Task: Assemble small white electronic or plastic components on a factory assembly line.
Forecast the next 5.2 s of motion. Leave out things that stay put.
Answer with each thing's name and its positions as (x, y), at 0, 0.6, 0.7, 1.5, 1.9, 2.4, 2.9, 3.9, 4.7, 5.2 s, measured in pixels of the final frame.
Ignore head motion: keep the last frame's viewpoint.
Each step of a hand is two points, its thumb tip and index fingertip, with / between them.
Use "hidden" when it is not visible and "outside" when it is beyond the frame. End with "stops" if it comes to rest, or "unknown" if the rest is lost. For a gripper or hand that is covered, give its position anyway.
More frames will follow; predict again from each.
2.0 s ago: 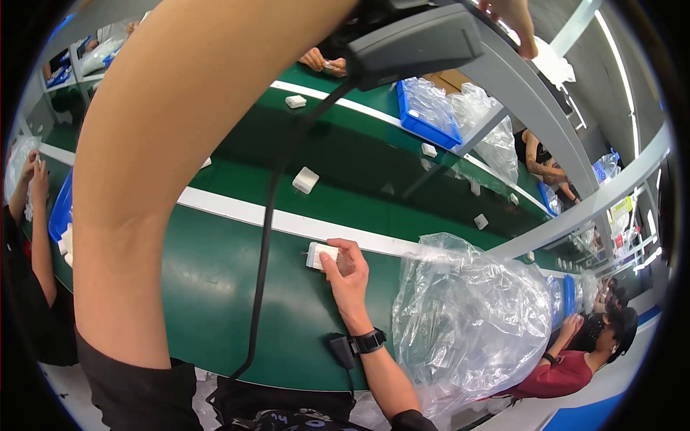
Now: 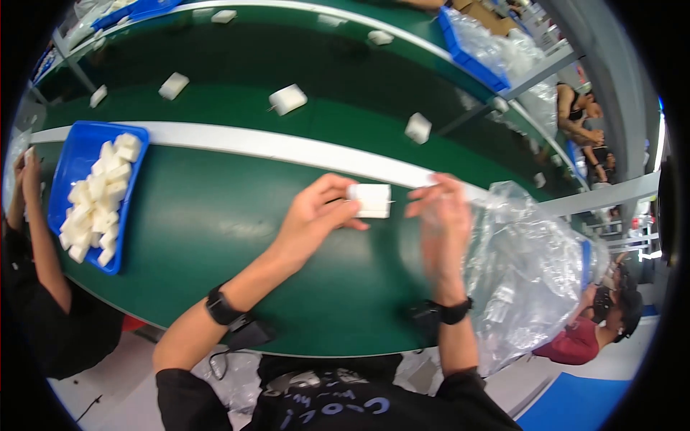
white plastic block with pin: (370, 200) (352, 206) (351, 206) (343, 222) (355, 217) (372, 227) (373, 230) (370, 236) (371, 237) (373, 225)
clear plastic shell: hidden (387, 217) (388, 218) (374, 227) (383, 225) (377, 227) (378, 231) (375, 238) (374, 237) (377, 226)
left hand: (353, 204)/(357, 188) (351, 209)/(348, 190) (349, 210)/(345, 190) (350, 224)/(348, 213) (351, 222)/(350, 206) (354, 237)/(357, 217) (354, 243)/(364, 214) (352, 242)/(354, 230) (356, 239)/(353, 232) (364, 245)/(367, 218)
right hand: (441, 196)/(432, 176) (390, 219)/(384, 194) (388, 219)/(382, 194) (370, 236)/(374, 209) (376, 233)/(374, 209) (372, 237)/(381, 200) (372, 241)/(373, 212) (365, 245)/(368, 225) (367, 246)/(371, 228) (376, 244)/(383, 204)

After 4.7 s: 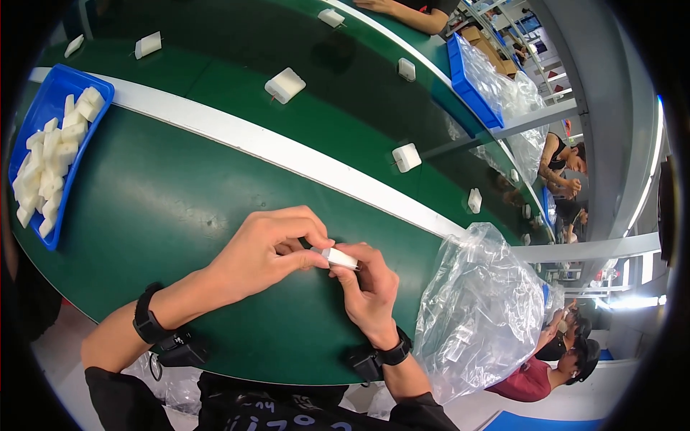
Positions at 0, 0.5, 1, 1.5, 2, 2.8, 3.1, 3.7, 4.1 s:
white plastic block with pin: (339, 259) (344, 247) (346, 253) (344, 255) (333, 261) (323, 275) (334, 262) (315, 239) (325, 249)
clear plastic shell: (342, 260) (348, 248) (350, 256) (348, 257) (336, 261) (324, 270) (336, 258) (317, 235) (327, 245)
left hand: (323, 260)/(320, 250) (330, 269)/(340, 240) (320, 256)/(328, 239) (318, 258)/(330, 245) (304, 267)/(319, 245) (285, 307)/(291, 225) (294, 295)/(308, 206) (295, 281)/(321, 196) (293, 272)/(286, 225)
right hand: (331, 266)/(339, 248) (343, 268)/(358, 224) (340, 267)/(348, 241) (338, 266)/(345, 243) (327, 270)/(330, 247) (304, 304)/(327, 249) (310, 293)/(343, 236) (308, 278)/(349, 212) (308, 276)/(335, 218)

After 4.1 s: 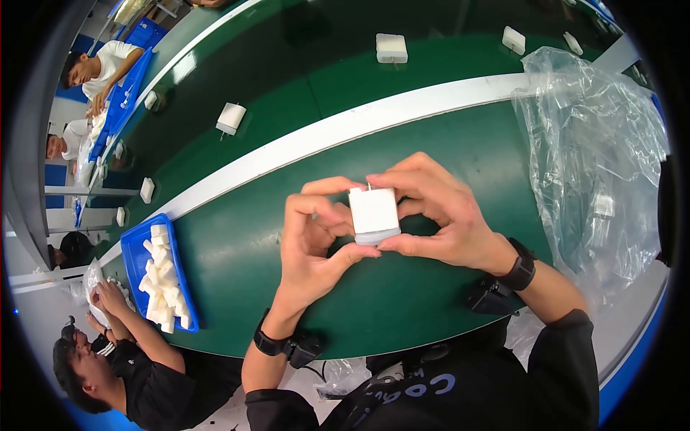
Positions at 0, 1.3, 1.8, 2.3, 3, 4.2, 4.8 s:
white plastic block with pin: (374, 214) (351, 76) stops
clear plastic shell: (373, 210) (351, 76) stops
white plastic block with pin: (147, 190) (147, 190) (225, 109) (251, 193) (262, 206) (277, 221) (279, 216)
clear plastic shell: hidden hidden hidden hidden (312, 190) (301, 212) (305, 205)
left hand: (377, 245)/(337, 213) (250, 104)/(221, 79) (233, 110)/(222, 98) (260, 194)/(258, 162) (275, 206)/(280, 175) (283, 221)/(277, 209) (278, 215)/(266, 189)
right hand: (386, 242)/(373, 178) (507, 185)/(518, 157) (586, 189)/(594, 173) (580, 177)/(589, 170) (314, 190)/(304, 167) (311, 223)/(299, 194) (308, 216)/(299, 186)

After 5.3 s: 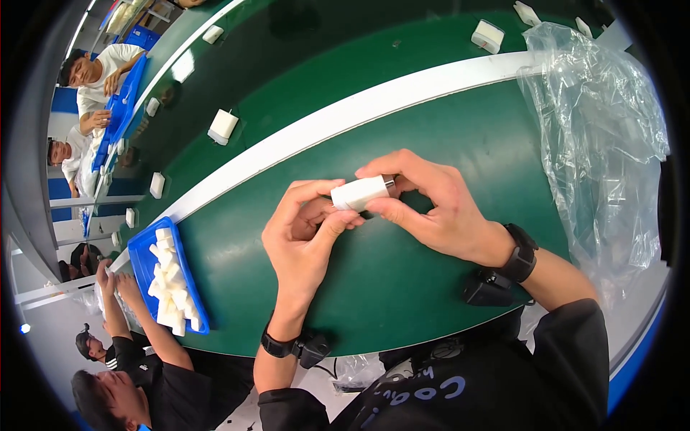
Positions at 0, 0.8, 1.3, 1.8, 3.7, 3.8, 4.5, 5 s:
white plastic block with pin: (359, 194) (366, 207) (360, 188) (374, 202) (321, 245) (318, 244) (274, 253) (266, 269)
clear plastic shell: (369, 192) (370, 206) (356, 191) (373, 205) (315, 243) (312, 242) (268, 252) (260, 267)
left hand: (352, 210)/(344, 192) (348, 210)/(348, 192) (357, 210)/(350, 182) (362, 211)/(359, 182) (349, 273)/(324, 204) (346, 271)/(321, 197) (321, 273)/(287, 212) (310, 281)/(263, 287)
right hand: (375, 203)/(368, 179) (378, 210)/(370, 194) (387, 202)/(376, 157) (391, 206)/(385, 183) (354, 267)/(333, 209) (352, 265)/(331, 206) (321, 268)/(291, 211) (303, 283)/(279, 237)

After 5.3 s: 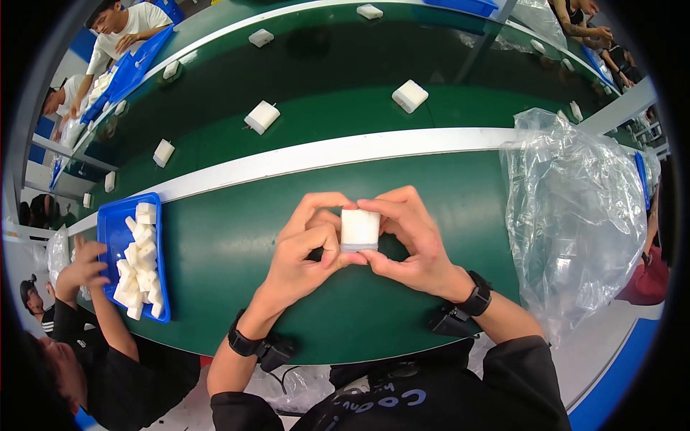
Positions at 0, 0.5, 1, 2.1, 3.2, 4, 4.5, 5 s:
white plastic block with pin: (360, 230) (306, 140) (306, 89) stops
clear plastic shell: (360, 226) (306, 140) (306, 89) stops
white plastic block with pin: (163, 153) (163, 153) (250, 115) (285, 197) (282, 218) (297, 222) (292, 215) (301, 214)
clear plastic shell: hidden hidden hidden (314, 196) (301, 210) (301, 221) (299, 214) (299, 210)
left hand: (359, 256)/(321, 261) (292, 163)/(274, 125) (261, 117)/(246, 90) (274, 204)/(280, 180) (280, 216)/(280, 204) (282, 229)/(278, 219) (279, 235)/(269, 186) (285, 231)/(278, 193)
right hand: (365, 256)/(361, 205) (357, 236)/(361, 216) (530, 290)/(546, 275) (320, 199)/(317, 168) (311, 217)/(307, 188) (304, 233)/(305, 208) (299, 234)/(299, 193) (296, 233)/(295, 190)

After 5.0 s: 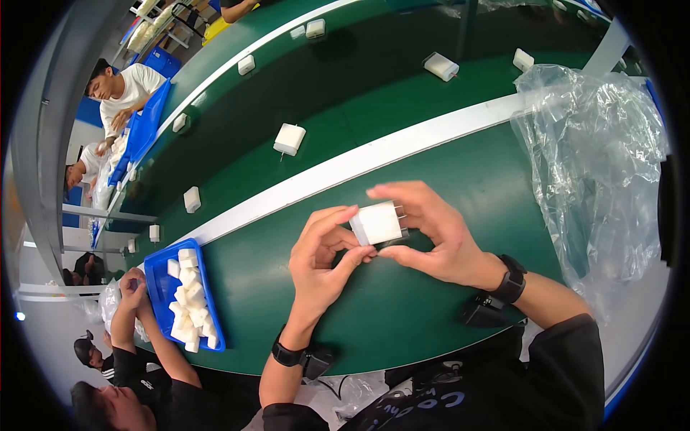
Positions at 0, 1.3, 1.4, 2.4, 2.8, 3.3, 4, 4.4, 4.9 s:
white plastic block with pin: (376, 224) (381, 220) (378, 217) (377, 237) (377, 234) (378, 233) (375, 250) (371, 261) (372, 253)
clear plastic shell: (383, 222) (386, 217) (382, 216) (383, 236) (382, 232) (384, 233) (375, 245) (370, 257) (372, 249)
left hand: (370, 247)/(355, 209) (369, 237)/(362, 215) (368, 236)/(353, 203) (362, 244)/(361, 229) (362, 245)/(360, 231) (360, 241)/(361, 222) (377, 274)/(366, 223) (375, 290)/(348, 237) (372, 281)/(350, 218)
right hand: (386, 246)/(377, 202) (397, 226)/(387, 196) (398, 228)/(385, 192) (391, 241)/(384, 228) (386, 243)/(379, 226) (391, 240)/(384, 223) (382, 247)/(377, 205) (383, 285)/(364, 237) (384, 280)/(370, 224)

